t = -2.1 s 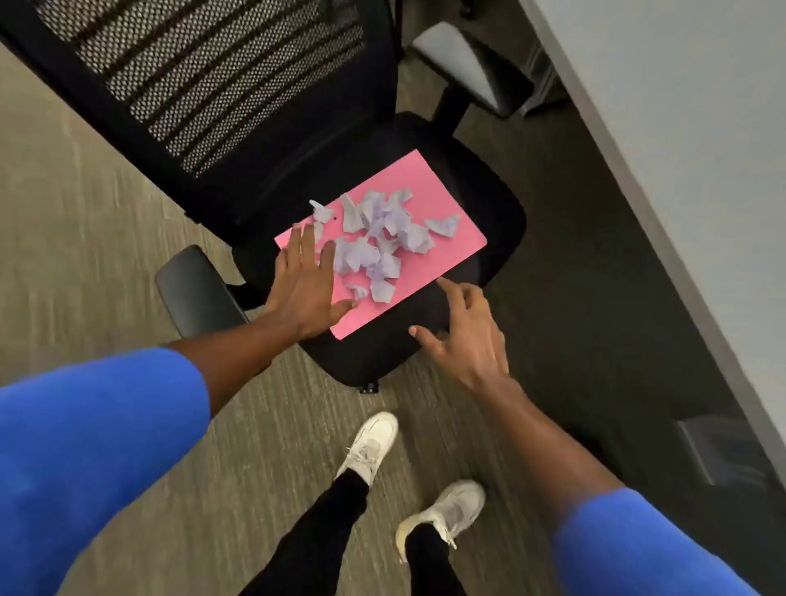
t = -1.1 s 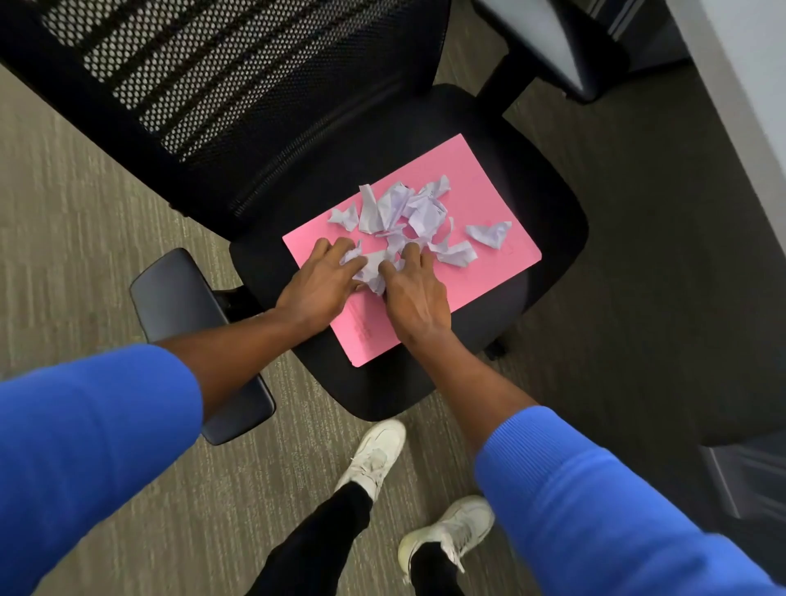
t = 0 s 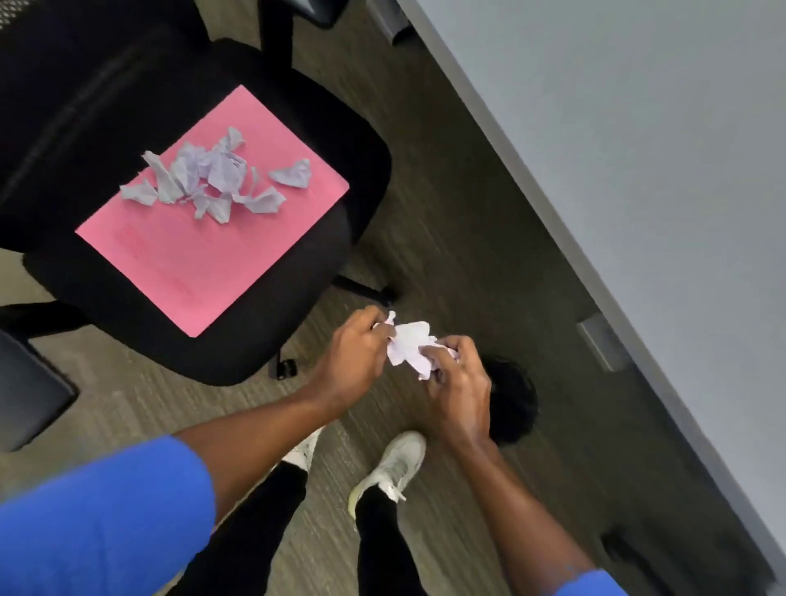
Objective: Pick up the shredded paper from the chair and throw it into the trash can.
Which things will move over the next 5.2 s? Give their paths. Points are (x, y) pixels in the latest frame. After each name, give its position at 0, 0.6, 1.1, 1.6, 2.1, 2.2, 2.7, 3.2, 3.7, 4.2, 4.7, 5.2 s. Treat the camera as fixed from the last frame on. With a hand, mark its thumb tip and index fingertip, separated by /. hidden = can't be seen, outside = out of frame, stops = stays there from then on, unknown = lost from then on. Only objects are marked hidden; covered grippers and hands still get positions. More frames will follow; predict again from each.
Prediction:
bunch of shredded white paper: (411, 344) (519, 411) (502, 397) (496, 396) hidden hidden hidden hidden hidden hidden hidden hidden
bunch of shredded white paper: (211, 177) (211, 177) (211, 177) (211, 177) (211, 177) (211, 177) (211, 177) (213, 185) (243, 202) (338, 272) (481, 397) (512, 422)
left hand: (380, 343)/(387, 336) (501, 408)/(508, 403) (494, 409)/(495, 396) (458, 415)/(458, 409) (377, 332)/(371, 334) (336, 303)/(332, 305) (221, 224)/(121, 168) (211, 216)/(200, 192) (186, 223)/(185, 216) (295, 297)/(296, 290) (436, 387)/(444, 374) (494, 414)/(495, 400)
right hand: (428, 374)/(423, 353) (524, 430)/(525, 421) (520, 423)/(526, 405) (496, 421)/(501, 396) (410, 338)/(419, 300) (376, 316)/(390, 272) (248, 229)/(258, 147) (229, 213)/(227, 184) (257, 214)/(254, 197) (355, 297)/(354, 277) (482, 426)/(484, 409) (512, 447)/(515, 434)

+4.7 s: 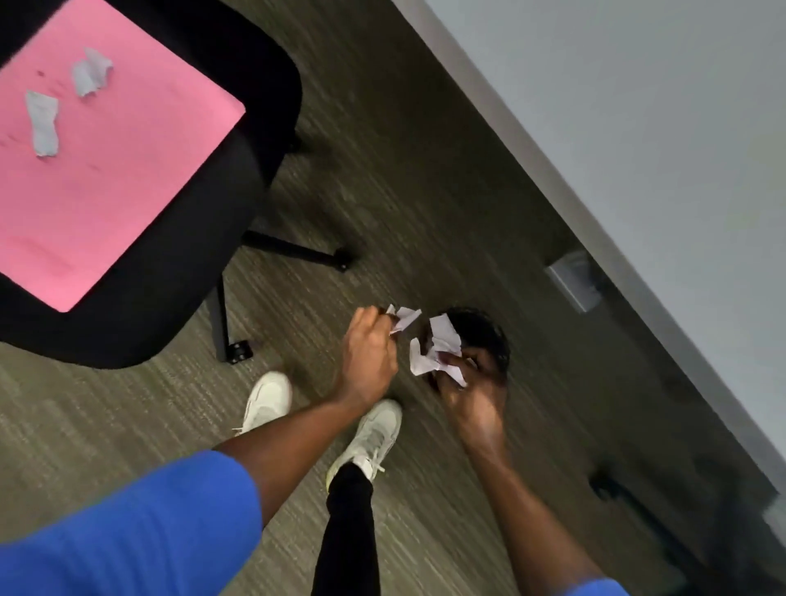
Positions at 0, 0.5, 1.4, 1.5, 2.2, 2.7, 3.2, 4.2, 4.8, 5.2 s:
bunch of shredded white paper: (435, 345) (478, 372) (450, 351) (450, 351) hidden hidden hidden hidden hidden hidden
long white paper scrap: (43, 123) (43, 123) (43, 123) (43, 123) (43, 123) (43, 123) (63, 133) (374, 318) (463, 358) hidden
small white paper scrap: (91, 72) (91, 72) (91, 72) (91, 72) (91, 72) (91, 72) (108, 105) (443, 357) (498, 378) hidden
left hand: (383, 341)/(392, 326) (457, 366)/(458, 351) (441, 367)/(444, 345) (432, 368)/(433, 359) (272, 287)/(275, 291) (81, 151)/outside (61, 136)/(44, 116) (372, 297)/(366, 293) (460, 355)/(452, 350) (442, 362)/(435, 356)
right hand: (440, 378)/(440, 359) (481, 399)/(484, 384) (480, 375)/(484, 351) (472, 375)/(478, 349) (339, 283)/(348, 238) (156, 138)/(136, 71) (102, 103)/(88, 88) (434, 364)/(437, 355) (490, 380)/(501, 375) (487, 381)/(501, 364)

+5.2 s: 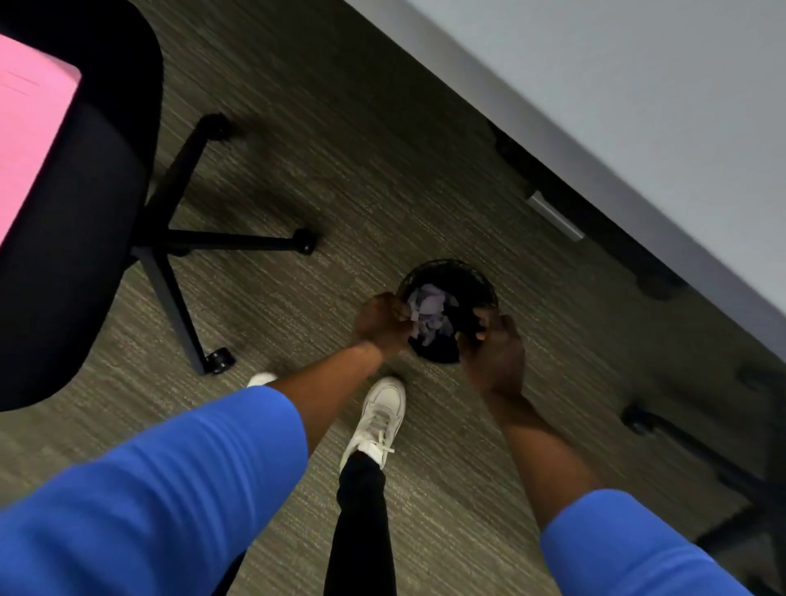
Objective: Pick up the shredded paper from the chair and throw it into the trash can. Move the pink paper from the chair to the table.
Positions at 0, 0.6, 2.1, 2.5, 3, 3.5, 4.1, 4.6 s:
pink paper folder: (27, 117) (27, 117) outside (7, 240) outside hidden hidden hidden
left hand: (411, 323)/(404, 319) (263, 264)/(259, 270) outside outside outside unknown
right hand: (464, 333)/(478, 311) (322, 301)/(333, 274) (73, 256)/(75, 204) (142, 303)/(124, 234) (130, 349)/(81, 221) unknown

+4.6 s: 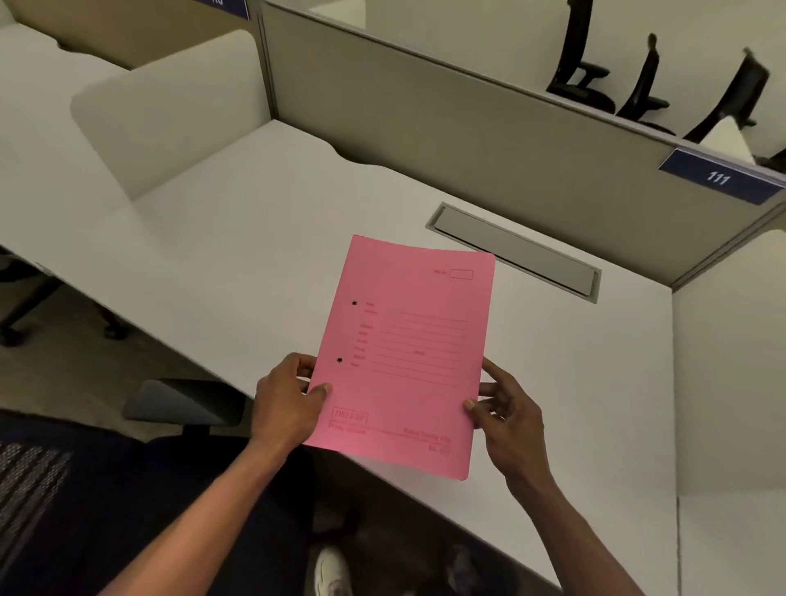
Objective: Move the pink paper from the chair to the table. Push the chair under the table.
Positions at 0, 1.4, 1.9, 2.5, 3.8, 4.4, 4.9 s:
pink paper folder: (404, 351) (388, 224) (393, 213) (393, 210) (389, 217) stops
left hand: (326, 380)/(317, 363) (346, 233)/(336, 220) (345, 217)/(339, 208) (346, 212)/(340, 202) (289, 426)/(288, 434) outside outside
right hand: (470, 399)/(481, 357) (415, 254)/(424, 231) (411, 238)/(422, 227) (410, 233)/(424, 227) (414, 416)/(418, 418) (405, 553)/(407, 549) outside

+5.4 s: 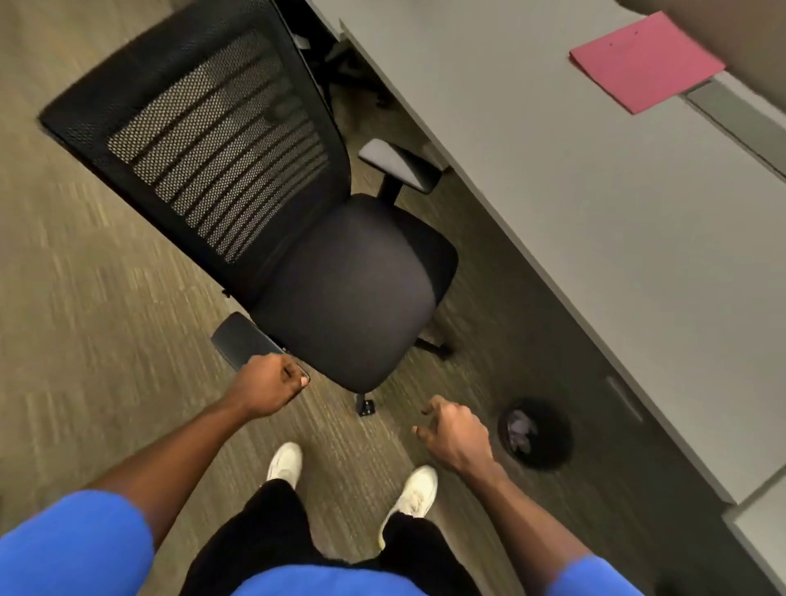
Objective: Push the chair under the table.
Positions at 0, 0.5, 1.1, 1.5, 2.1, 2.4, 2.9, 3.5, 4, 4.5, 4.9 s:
black mesh office chair: (295, 240) (296, 234) (308, 233) (315, 235) (339, 253) (365, 261) (405, 275) (414, 306) (412, 309) (423, 308) (448, 297)
left hand: (307, 380)/(297, 389) (156, 272)/(135, 277) (120, 155)/(138, 158) (143, 195)/(155, 191) (196, 239)/(210, 235) (236, 254)/(244, 266) (321, 296)/(316, 317) (259, 259)/(261, 250) (290, 215)/(307, 183) (315, 187)/(327, 163) (377, 165)/(382, 150)
right hand: (415, 427)/(424, 410) (276, 398)/(306, 381) (264, 387)/(275, 353) (295, 396)/(302, 360) (352, 420)/(357, 380) (396, 425)/(401, 386) (357, 380)/(397, 343) (282, 354)/(361, 331) (375, 321)/(405, 342) (428, 307)/(443, 335) (501, 285)/(506, 311)

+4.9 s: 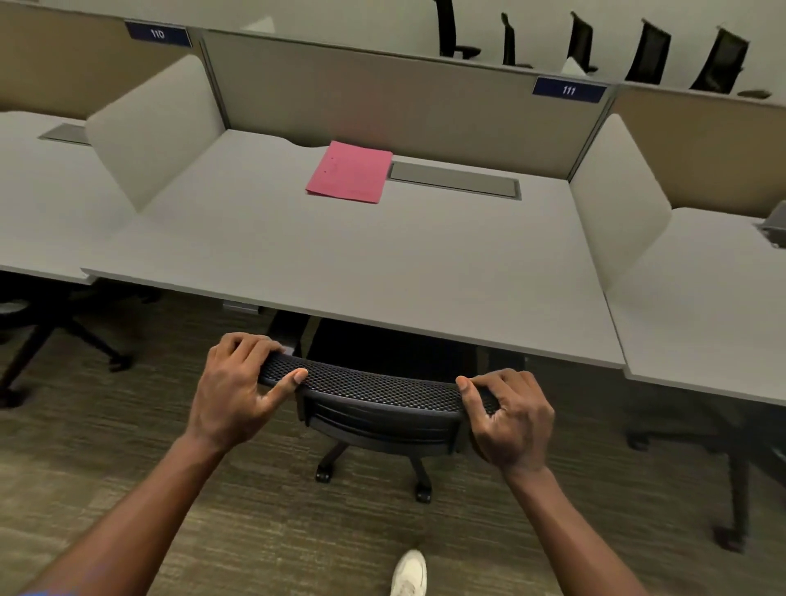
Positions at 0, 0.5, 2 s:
black mesh office chair: (381, 403) (401, 360) (383, 336)
left hand: (299, 370)/(280, 354) (297, 317)/(291, 315) (304, 286)/(292, 292)
right hand: (467, 376)/(474, 386) (461, 327)/(472, 337) (458, 306)/(469, 315)

